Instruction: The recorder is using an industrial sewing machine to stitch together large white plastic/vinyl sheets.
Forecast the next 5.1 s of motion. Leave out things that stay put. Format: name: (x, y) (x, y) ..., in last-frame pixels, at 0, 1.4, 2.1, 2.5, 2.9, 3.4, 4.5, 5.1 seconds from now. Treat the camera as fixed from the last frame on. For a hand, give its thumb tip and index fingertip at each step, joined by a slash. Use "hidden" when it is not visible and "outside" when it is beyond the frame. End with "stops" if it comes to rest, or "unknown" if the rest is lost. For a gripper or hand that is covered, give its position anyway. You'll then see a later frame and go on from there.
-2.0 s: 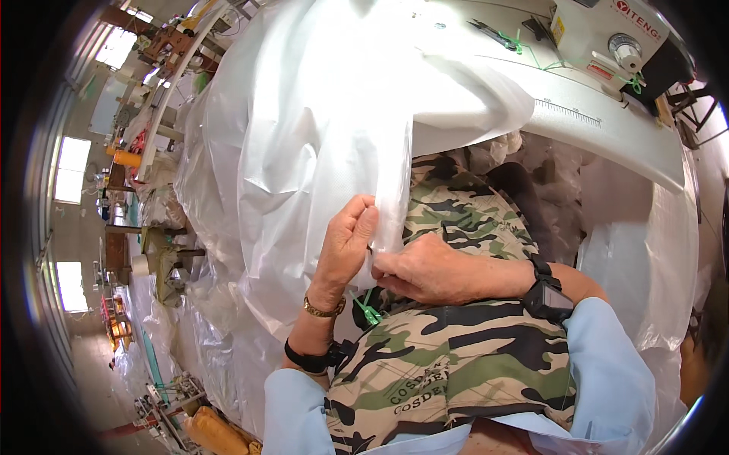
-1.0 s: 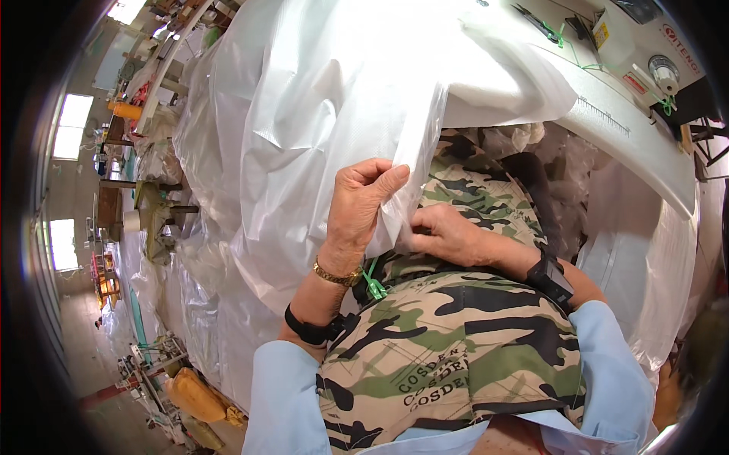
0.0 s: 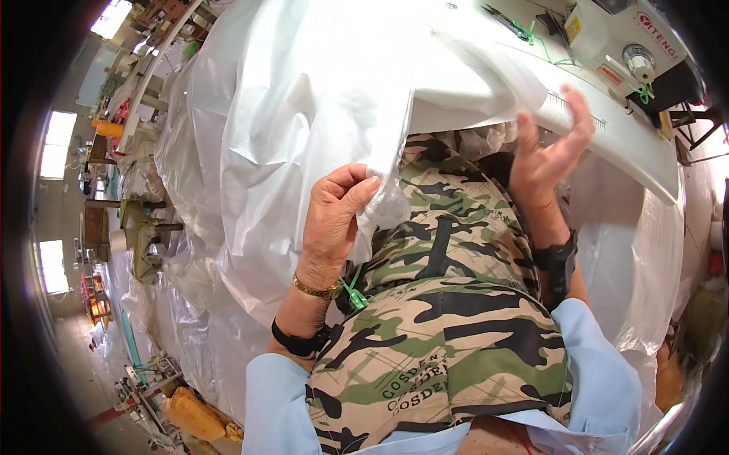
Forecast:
large white plastic sheet with clear liner: (330, 119) (288, 129) (309, 83) (309, 44) (300, 82) (293, 112) (291, 127) (295, 129)
left hand: (373, 183)/(380, 171) (391, 176)/(397, 113) (375, 99)/(376, 106) (373, 46)/(367, 53) (363, 132)/(358, 137) (375, 138)/(378, 145) (377, 135)/(376, 105) (383, 139)/(386, 114)
right hand: (527, 105)/(561, 94) (414, 124)/(402, 104) (416, 125)/(421, 82) (278, 124)/(272, 117) (388, 197)/(389, 194) (397, 120)/(386, 112) (393, 102)/(391, 92) (403, 78)/(402, 51)

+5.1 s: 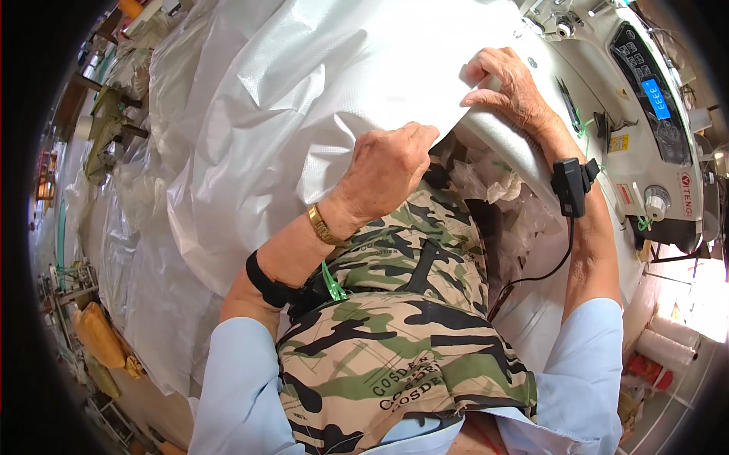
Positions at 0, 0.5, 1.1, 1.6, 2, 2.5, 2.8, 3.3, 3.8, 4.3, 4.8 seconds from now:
large white plastic sheet with clear liner: (330, 97) (376, 59) (381, 14) (372, 22) (378, 29) (389, 9) (385, 8) (378, 15) (360, 27) (364, 61) (399, 59)
left hand: (418, 156)/(433, 134) (433, 158)/(437, 155) (461, 88)/(452, 90) (492, 61)/(486, 62) (472, 82)/(468, 82) (479, 60)/(475, 60) (487, 53)/(487, 52) (489, 48)/(485, 49) (490, 48)/(483, 47) outside outside
right hand: (463, 106)/(474, 79) (479, 74)/(503, 70) (473, 77)/(497, 64) (502, 65)/(501, 64) (511, 68)/(500, 59) (500, 67)/(496, 60) (500, 66)/(497, 59) (499, 61)/(500, 61) (493, 62)/(497, 57) (513, 75)/(516, 67) (528, 77)/(524, 58)

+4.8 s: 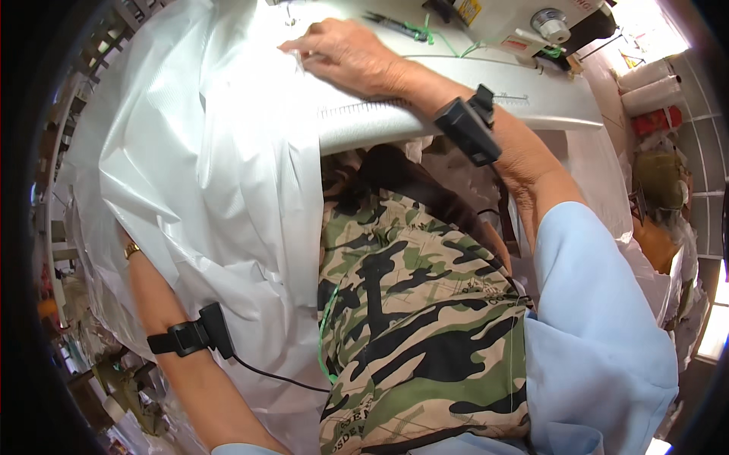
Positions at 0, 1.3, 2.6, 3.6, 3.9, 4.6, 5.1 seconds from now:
large white plastic sheet with clear liner: (216, 159) (166, 246) (79, 301) (191, 228) (178, 216) (195, 217) (199, 222)
left hand: (117, 178)/(130, 174) (347, 303)/(338, 283) unknown
right hand: (304, 59)/(285, 48) (183, 284)/(183, 274) (268, 335)/(240, 335) (288, 215)/(286, 225) (280, 212)/(305, 203) (272, 50)/(277, 44) (283, 38)/(280, 30)

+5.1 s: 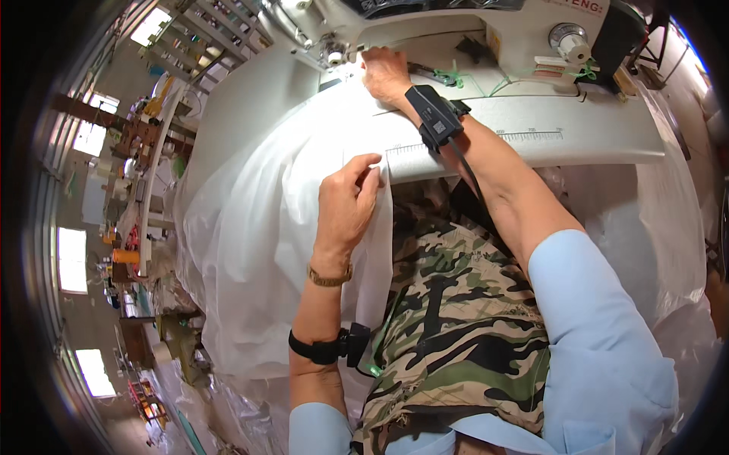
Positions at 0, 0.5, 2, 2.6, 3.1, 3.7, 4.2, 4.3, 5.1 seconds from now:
large white plastic sheet with clear liner: (290, 216) (297, 243) (302, 233) (302, 245) (312, 254) (311, 252) (320, 249) (314, 246) (303, 248)
left hand: (384, 172)/(384, 167) (395, 308)/(382, 309) (304, 346)/(307, 342) (312, 269)/(312, 265) (263, 246)/(264, 251) (352, 269)/(353, 272) (322, 260)/(324, 263) (287, 258)/(290, 259) (376, 265)/(383, 266)
right hand: (366, 74)/(363, 67) (371, 210)/(375, 196) (340, 289)/(341, 293) (351, 304)/(346, 285) (354, 260)/(357, 261) (363, 328)/(382, 319) (388, 287)/(388, 274) (426, 245)/(425, 239) (393, 328)/(398, 319)

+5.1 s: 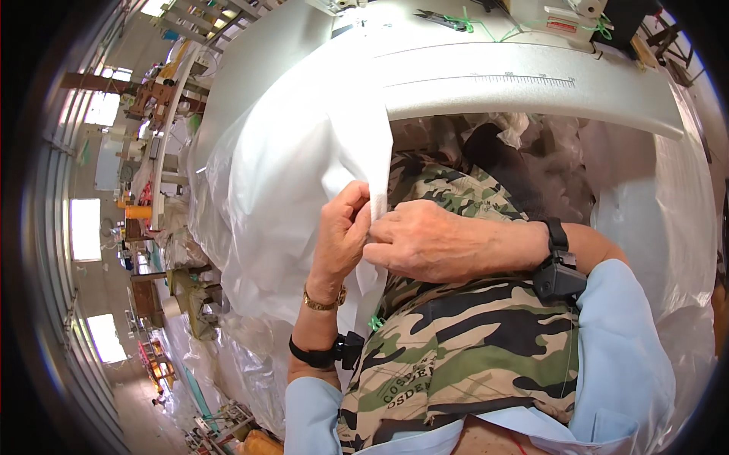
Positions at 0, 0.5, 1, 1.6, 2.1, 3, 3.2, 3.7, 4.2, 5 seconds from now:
large white plastic sheet with clear liner: (302, 176) (300, 161) (298, 151) (302, 148) (298, 157) (302, 163) (305, 164) (301, 160) (302, 161) (306, 172)
left hand: (375, 199)/(383, 201) (285, 190)/(284, 197) (347, 208)/(343, 207) (354, 63)/(353, 58) (363, 57)/(356, 58) (350, 51)/(352, 48) (356, 50)/(361, 46) (362, 53)/(368, 49) (359, 58)/(357, 46) (358, 54)/(358, 48)
right hand: (387, 264)/(393, 254) (359, 157)/(362, 135) (347, 209)/(348, 204) (368, 128)/(370, 122) (366, 129)/(364, 123) (369, 40)/(367, 33) (369, 35)/(367, 34) (354, 36)/(360, 36) (367, 36)/(368, 35) (374, 45)/(375, 43)

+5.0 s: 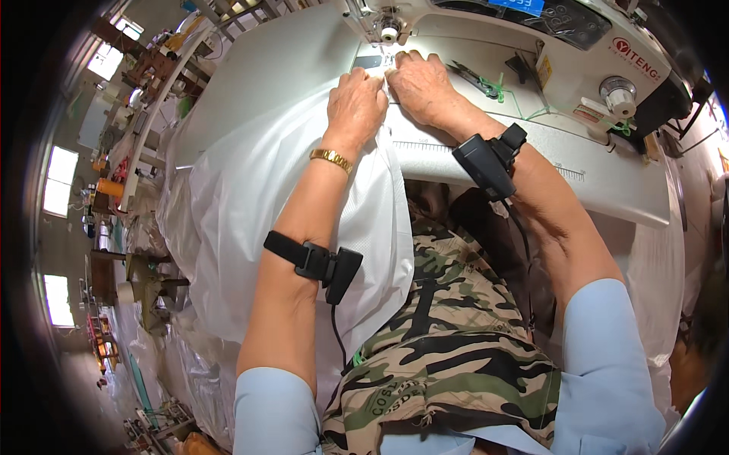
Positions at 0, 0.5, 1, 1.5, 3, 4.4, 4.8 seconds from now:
large white plastic sheet with clear liner: (296, 205) (299, 201) (296, 220) (312, 240) (316, 251) (272, 198) (275, 230)
left hand: (379, 91)/(380, 83) (382, 87)/(381, 83) (379, 128)/(377, 117) (378, 279)/(370, 273) (351, 257)/(348, 261) (320, 262)/(313, 269) (337, 258)/(338, 255)
right hand: (399, 85)/(399, 82) (404, 84)/(404, 80) (417, 205)/(408, 180) (405, 300)/(417, 296) (436, 253)/(444, 245) (294, 257)/(292, 252) (349, 172)/(354, 163)

